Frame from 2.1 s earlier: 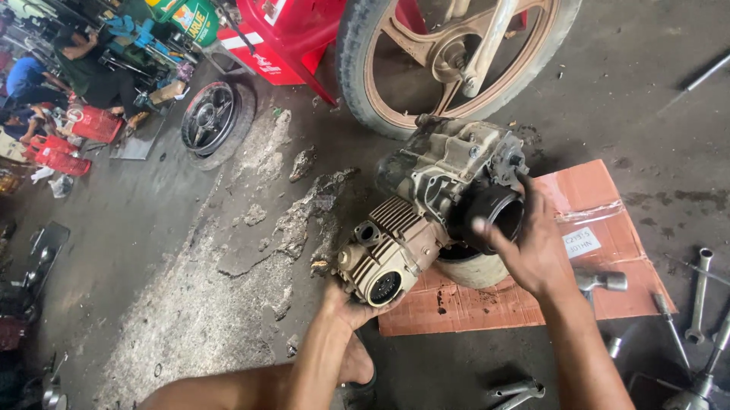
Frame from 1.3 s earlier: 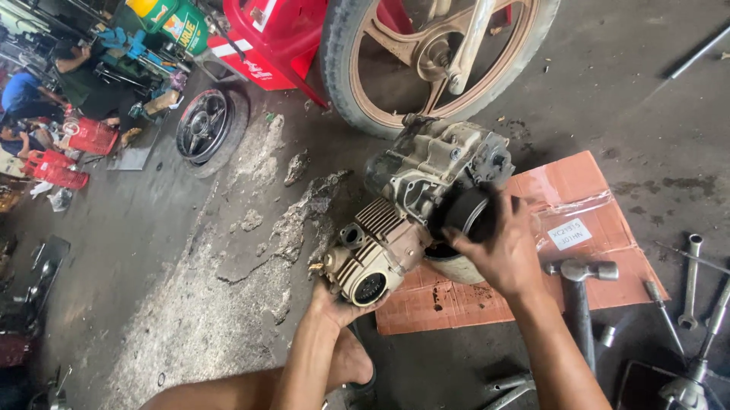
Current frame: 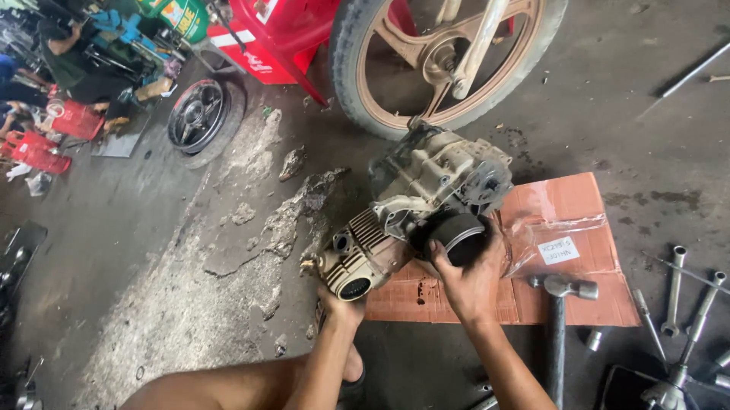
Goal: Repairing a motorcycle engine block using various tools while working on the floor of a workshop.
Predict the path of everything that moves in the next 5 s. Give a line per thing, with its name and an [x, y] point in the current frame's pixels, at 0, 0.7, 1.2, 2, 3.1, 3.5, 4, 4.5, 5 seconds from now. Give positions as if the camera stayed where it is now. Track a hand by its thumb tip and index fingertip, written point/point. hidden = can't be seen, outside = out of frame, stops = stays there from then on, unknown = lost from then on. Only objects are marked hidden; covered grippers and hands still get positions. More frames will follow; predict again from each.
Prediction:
left hand: [323, 267]/[343, 253] [299, 251]/[334, 239] [296, 258]/[325, 245] [296, 262]/[325, 248] [297, 257]/[327, 246] stops
right hand: [434, 247]/[489, 216] [416, 269]/[461, 223] [415, 264]/[469, 226] [413, 279]/[474, 233] [417, 274]/[476, 231] stops

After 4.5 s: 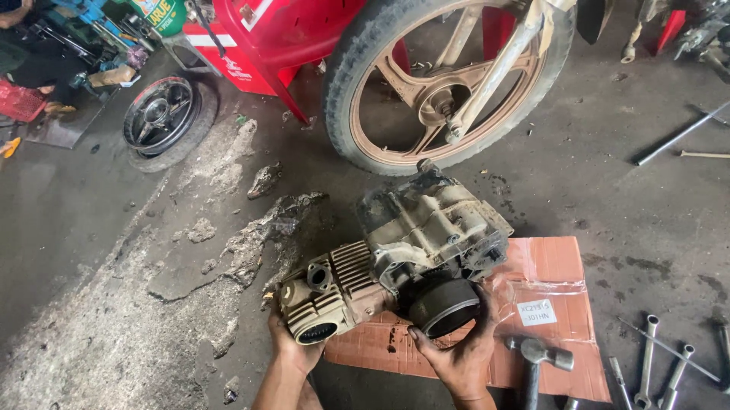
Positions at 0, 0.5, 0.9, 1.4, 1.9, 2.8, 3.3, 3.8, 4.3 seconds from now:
motorcycle engine block: [399, 255] [398, 252] [398, 251] [398, 252] [400, 252] [414, 253] stops
left hand: [277, 295]/[315, 285] [277, 292]/[316, 283] [276, 295]/[314, 284] [278, 293]/[316, 282] [280, 292]/[319, 282] [281, 284]/[319, 274] [283, 274]/[321, 270] [285, 269]/[320, 270] [290, 269]/[323, 269]

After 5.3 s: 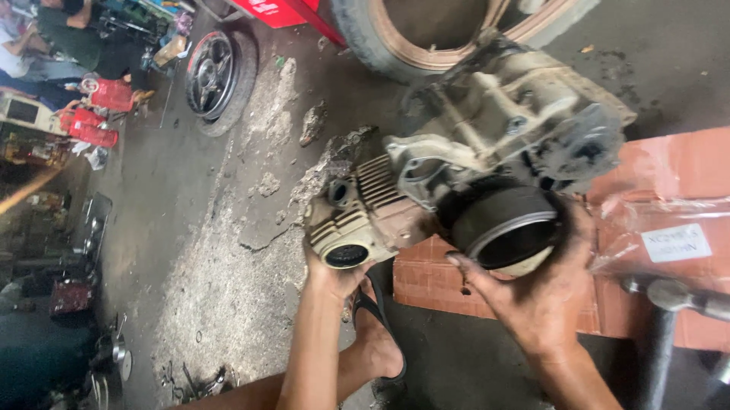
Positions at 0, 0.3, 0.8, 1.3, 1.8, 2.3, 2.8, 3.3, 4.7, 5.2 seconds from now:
motorcycle engine block: [465, 157] [456, 167] [445, 186] [465, 190] [466, 182] [486, 186] [461, 178] [469, 190] [414, 196] [410, 194]
left hand: [316, 211]/[357, 204] [302, 214]/[348, 204] [308, 238]/[351, 221] [333, 247]/[359, 229] [336, 257]/[358, 233] [351, 269]/[367, 250] [283, 211]/[306, 195] [303, 215]/[312, 207] [289, 192]/[315, 183] [285, 189]/[307, 184]
right hand: [457, 262]/[562, 199] [465, 265]/[560, 208] [455, 289]/[545, 224] [636, 122]/[637, 127] [564, 58]/[544, 100] [608, 72]/[579, 94] [656, 82]/[624, 100] [645, 94]/[607, 113] [395, 300]/[457, 276] [394, 299]/[453, 275]

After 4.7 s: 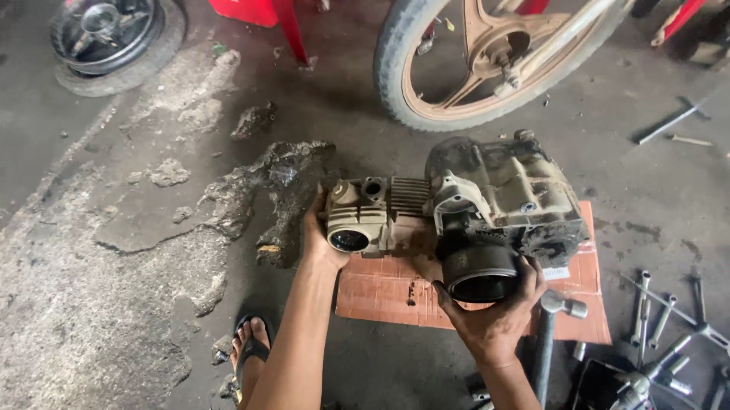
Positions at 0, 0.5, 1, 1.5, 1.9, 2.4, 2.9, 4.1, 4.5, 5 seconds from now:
right hand: [439, 287]/[526, 258] [437, 286]/[522, 258] [437, 287]/[521, 258] [441, 289]/[524, 264] [458, 292]/[502, 265] unknown

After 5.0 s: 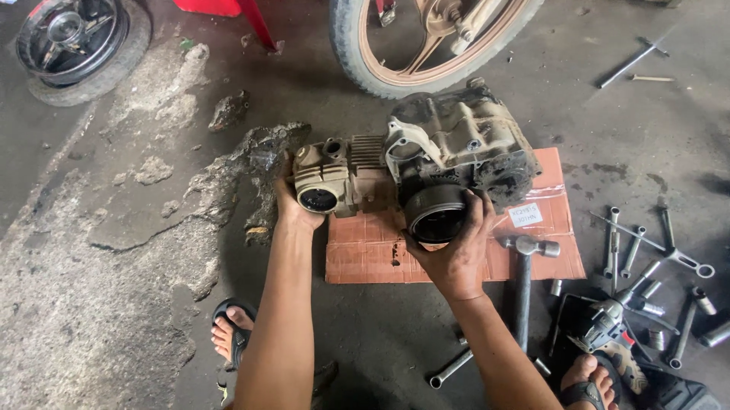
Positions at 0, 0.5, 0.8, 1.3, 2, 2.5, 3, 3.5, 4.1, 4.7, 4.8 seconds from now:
motorcycle engine block: [422, 158] [423, 160] [424, 160] [431, 161] [438, 164] [441, 164] [443, 169] [443, 171] [440, 186] stops
left hand: [284, 155]/[315, 148] [286, 156]/[317, 149] [288, 155]/[320, 146] [284, 157]/[316, 150] [294, 155]/[325, 151] [294, 157]/[328, 151] [291, 164]/[321, 159] [289, 166]/[322, 163] [277, 178]/[312, 174] [280, 177]/[310, 179] [279, 180]/[307, 179]
right hand: [406, 235]/[471, 191] [407, 235]/[474, 192] [411, 236]/[475, 191] [408, 244]/[473, 195] [414, 240]/[485, 192] [418, 240]/[486, 192] [416, 241]/[481, 194] [415, 243]/[478, 199] [337, 291]/[341, 271] [303, 263]/[312, 241] [304, 264]/[314, 238]

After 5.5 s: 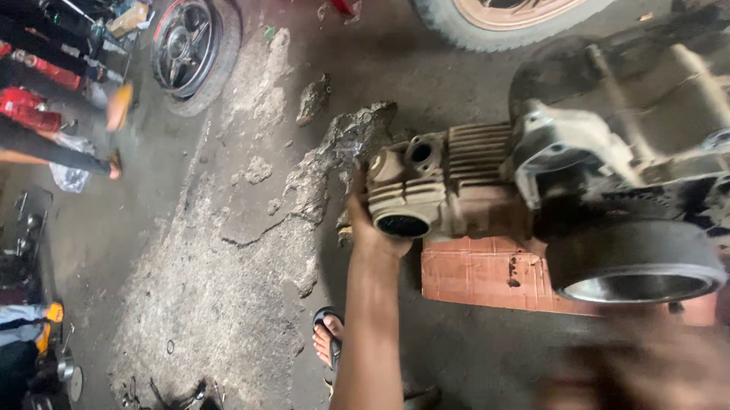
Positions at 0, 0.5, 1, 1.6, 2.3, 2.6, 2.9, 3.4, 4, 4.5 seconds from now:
motorcycle engine block: [576, 154] [592, 155] [584, 160] [582, 157] [581, 156] [582, 158] stops

